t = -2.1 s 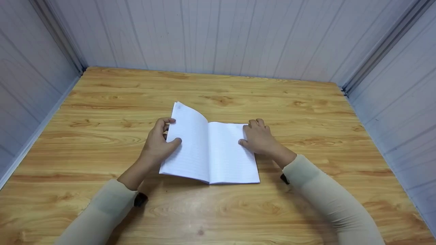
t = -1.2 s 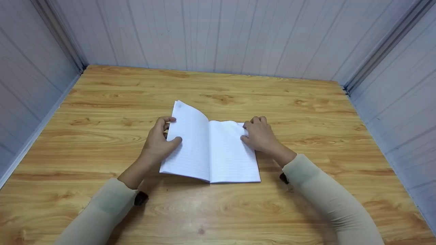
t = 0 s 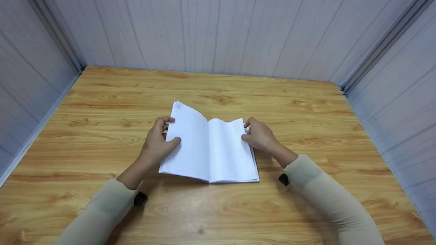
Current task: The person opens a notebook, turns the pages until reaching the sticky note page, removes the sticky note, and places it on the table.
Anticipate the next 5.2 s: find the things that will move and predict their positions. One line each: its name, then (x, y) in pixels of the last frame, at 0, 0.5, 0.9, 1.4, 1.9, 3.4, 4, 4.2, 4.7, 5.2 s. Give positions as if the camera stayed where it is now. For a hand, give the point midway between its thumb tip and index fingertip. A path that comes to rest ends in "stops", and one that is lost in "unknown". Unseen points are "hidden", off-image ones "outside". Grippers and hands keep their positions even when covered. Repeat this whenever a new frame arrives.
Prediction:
right hand: (242, 131) (233, 127) (226, 132) (219, 139) (213, 144) (209, 154) (209, 156) (211, 154) (224, 138) (238, 133)

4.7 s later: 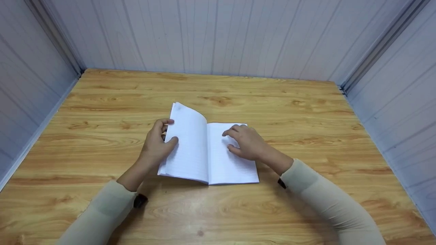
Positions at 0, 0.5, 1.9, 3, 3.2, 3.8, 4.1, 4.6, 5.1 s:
right hand: (223, 139) (237, 134) (238, 133) (236, 133) (236, 132) (245, 127) (243, 126) (235, 124) (225, 136)

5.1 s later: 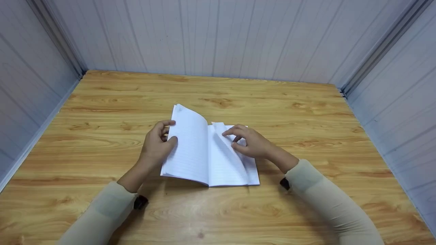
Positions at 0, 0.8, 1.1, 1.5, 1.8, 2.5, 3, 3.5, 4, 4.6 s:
right hand: (226, 138) (221, 151) (220, 152) (218, 152) (217, 151) (212, 154) (208, 156) (217, 147) (236, 137) (238, 135)

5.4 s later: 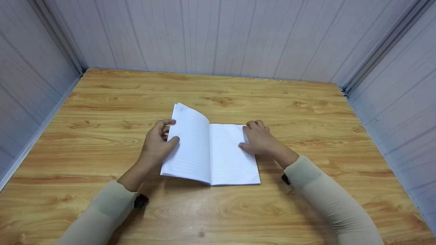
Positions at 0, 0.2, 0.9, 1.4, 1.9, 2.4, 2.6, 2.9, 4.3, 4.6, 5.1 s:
right hand: (238, 134) (239, 135) (238, 135) (238, 135) (238, 135) (244, 132) (244, 130) (239, 128) (224, 141) stops

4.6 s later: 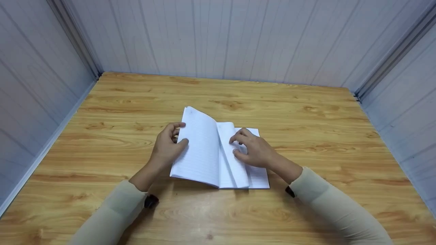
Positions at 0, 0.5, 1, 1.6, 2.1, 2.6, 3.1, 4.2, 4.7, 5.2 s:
right hand: (230, 146) (231, 146) (231, 146) (224, 148) (217, 152) (231, 144) (248, 137) (246, 139) (249, 130) (250, 131)

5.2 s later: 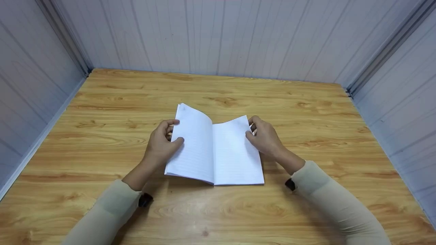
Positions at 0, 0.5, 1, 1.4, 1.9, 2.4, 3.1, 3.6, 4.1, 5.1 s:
right hand: (245, 128) (231, 138) (223, 149) (215, 152) (212, 155) (232, 140) (241, 137) (238, 135) (242, 131) (241, 136)

